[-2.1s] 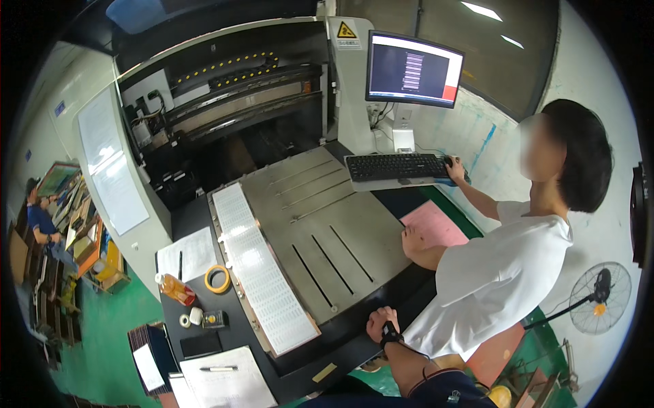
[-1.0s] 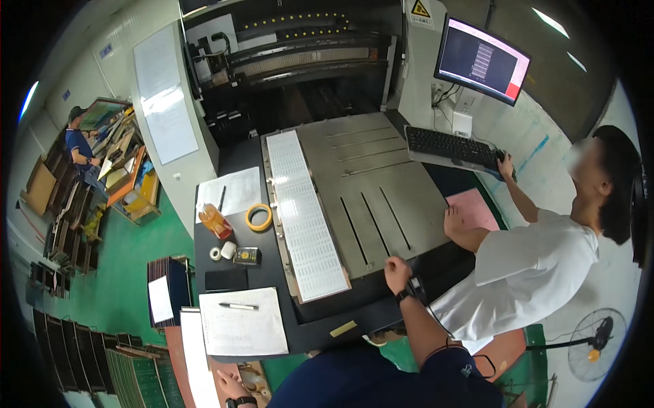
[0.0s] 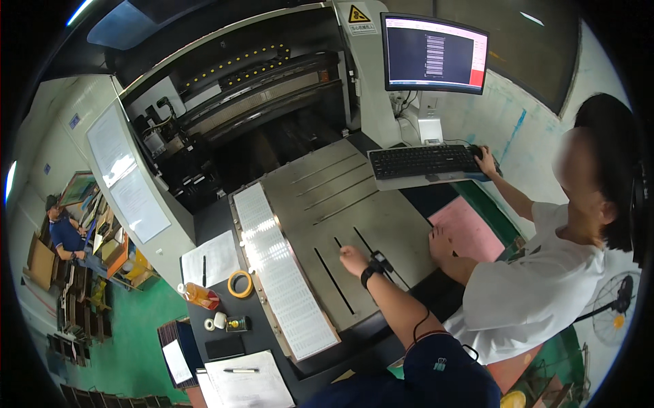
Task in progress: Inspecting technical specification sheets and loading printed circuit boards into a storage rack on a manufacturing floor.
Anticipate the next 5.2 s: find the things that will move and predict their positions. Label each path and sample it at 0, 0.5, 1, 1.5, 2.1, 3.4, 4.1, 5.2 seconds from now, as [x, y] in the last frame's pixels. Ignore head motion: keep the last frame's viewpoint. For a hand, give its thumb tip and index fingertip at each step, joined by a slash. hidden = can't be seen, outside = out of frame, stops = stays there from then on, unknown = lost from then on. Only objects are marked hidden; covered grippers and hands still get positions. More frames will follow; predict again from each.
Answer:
long white circuit board with copper edges: [278, 271] [278, 271] [278, 271] [278, 271] [278, 271] [276, 285] [293, 285] [226, 254]
left hand: outside outside outside outside outside [282, 365]/[286, 358] [302, 345]/[302, 337] [181, 334]/[182, 342]
right hand: [340, 258]/[340, 256] [357, 204]/[352, 196] [384, 154]/[394, 129] [396, 145]/[403, 133] [367, 272]/[369, 274] [331, 291]/[327, 286] [334, 305]/[325, 292] [302, 344]/[291, 325]

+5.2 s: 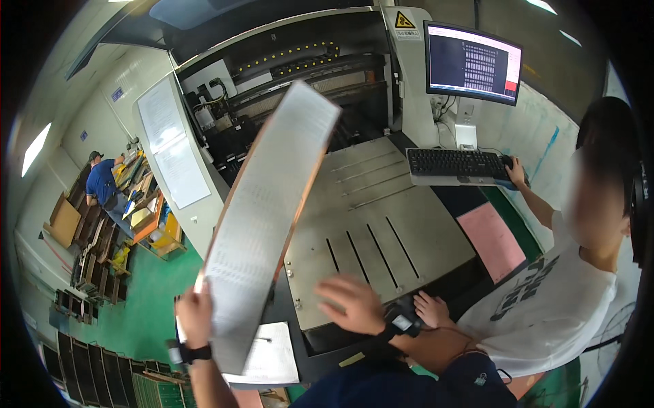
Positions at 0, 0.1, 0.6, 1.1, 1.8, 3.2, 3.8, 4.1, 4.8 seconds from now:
long white circuit board with copper edges: [264, 219] [269, 234] [236, 222] [327, 250] [309, 247] [310, 250] [310, 250] [306, 249] [266, 230]
left hand: [205, 286]/[203, 296] [178, 295]/[168, 305] [234, 269]/[225, 237] [330, 359]/[324, 344] [322, 375]/[313, 364] [271, 382]/[260, 377] [267, 388]/[244, 390] [259, 366]/[241, 362] [263, 272]/[263, 267]
right hand: [323, 308]/[316, 287] [324, 283]/[319, 249] [317, 283]/[320, 277] [340, 264]/[349, 252] [324, 261]/[324, 254] [351, 286]/[346, 271] [352, 290]/[351, 280] [336, 271]/[342, 270] [347, 271]/[345, 264]

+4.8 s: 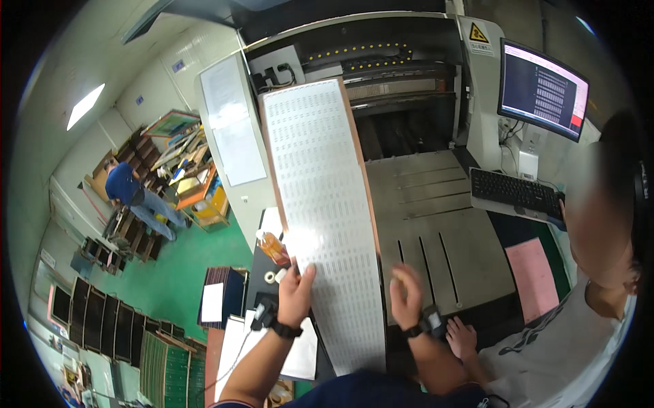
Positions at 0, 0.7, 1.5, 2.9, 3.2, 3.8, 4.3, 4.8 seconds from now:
long white circuit board with copper edges: [327, 224] [320, 200] [326, 214] [357, 247] stops
left hand: [315, 266]/[316, 260] [315, 299]/[316, 293] [314, 265]/[315, 264] [275, 372]/[256, 372] [245, 364]/[256, 361] unknown
right hand: [398, 282]/[398, 274] [346, 107]/[353, 101] [380, 253]/[379, 236] [379, 268]/[378, 259] [430, 273]/[429, 265] stops

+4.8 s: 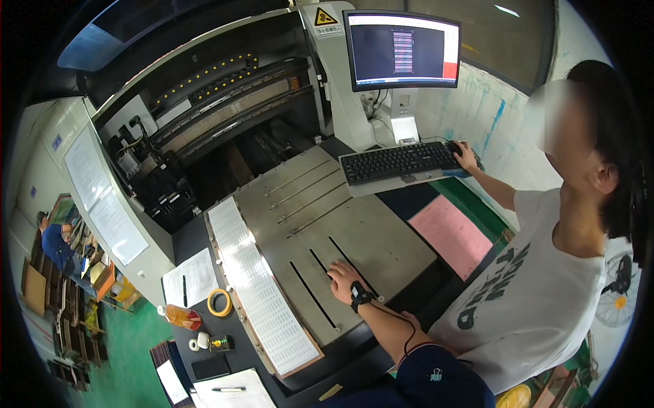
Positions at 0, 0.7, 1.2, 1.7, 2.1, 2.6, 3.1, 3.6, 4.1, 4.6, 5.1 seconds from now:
long white circuit board with copper edges: [256, 285] [256, 285] [256, 285] [256, 285] [256, 285] [223, 311] [177, 262] [224, 231] [223, 221] [209, 249] [224, 234]
right hand: [335, 281]/[331, 271] [335, 281]/[331, 272] [335, 281]/[331, 272] [336, 284]/[333, 276] [294, 305]/[297, 301] [259, 354]/[229, 337] outside/[233, 403] [268, 288]/[235, 296] [275, 317]/[230, 308] [260, 284]/[247, 267] [270, 214]/[261, 185]

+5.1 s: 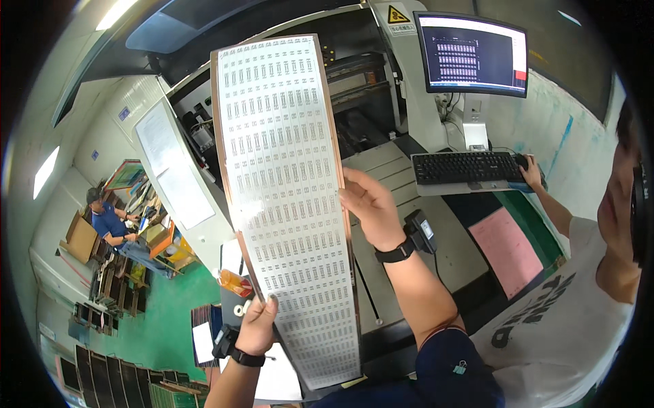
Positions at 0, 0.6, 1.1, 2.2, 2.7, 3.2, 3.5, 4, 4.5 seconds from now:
long white circuit board with copper edges: [292, 212] [325, 214] [318, 214] [303, 198] [347, 154] [353, 172] [355, 182] [345, 201] [337, 263]
left hand: [272, 298]/[283, 284] [316, 294]/[322, 284] [314, 298]/[318, 295] [302, 270]/[302, 251] [383, 262]/[374, 229] [342, 267]/[336, 236] [320, 299]/[308, 284] [312, 310]/[312, 310] [312, 345]/[303, 337]
right hand: [340, 197]/[336, 171] [349, 163]/[339, 141] [336, 99]/[322, 78] [370, 137]/[369, 122] [350, 150]/[298, 150] [355, 162]/[307, 160] [370, 165]/[308, 165] [370, 169]/[316, 180] [355, 277]/[359, 264]

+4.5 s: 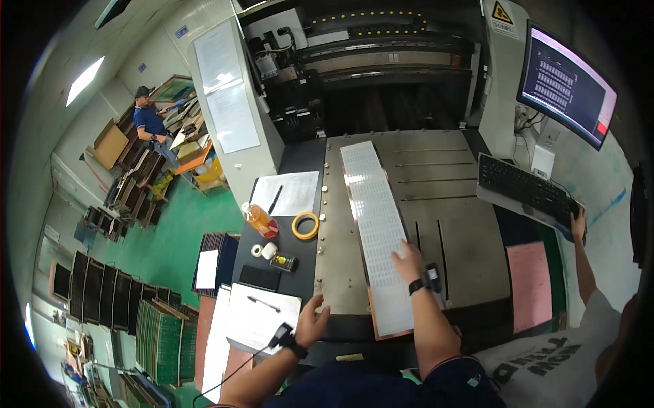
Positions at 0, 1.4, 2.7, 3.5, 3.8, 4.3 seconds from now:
long white circuit board with copper edges: [380, 233] [347, 234] stops
left hand: [327, 308]/[320, 296] [300, 362]/[288, 352] outside [245, 337]/[251, 329] [246, 390]/[247, 382] unknown
right hand: [392, 253]/[400, 241] [325, 373]/[314, 365] [331, 349]/[326, 340] [400, 272]/[404, 260] [398, 271]/[401, 259] [390, 242]/[388, 229]

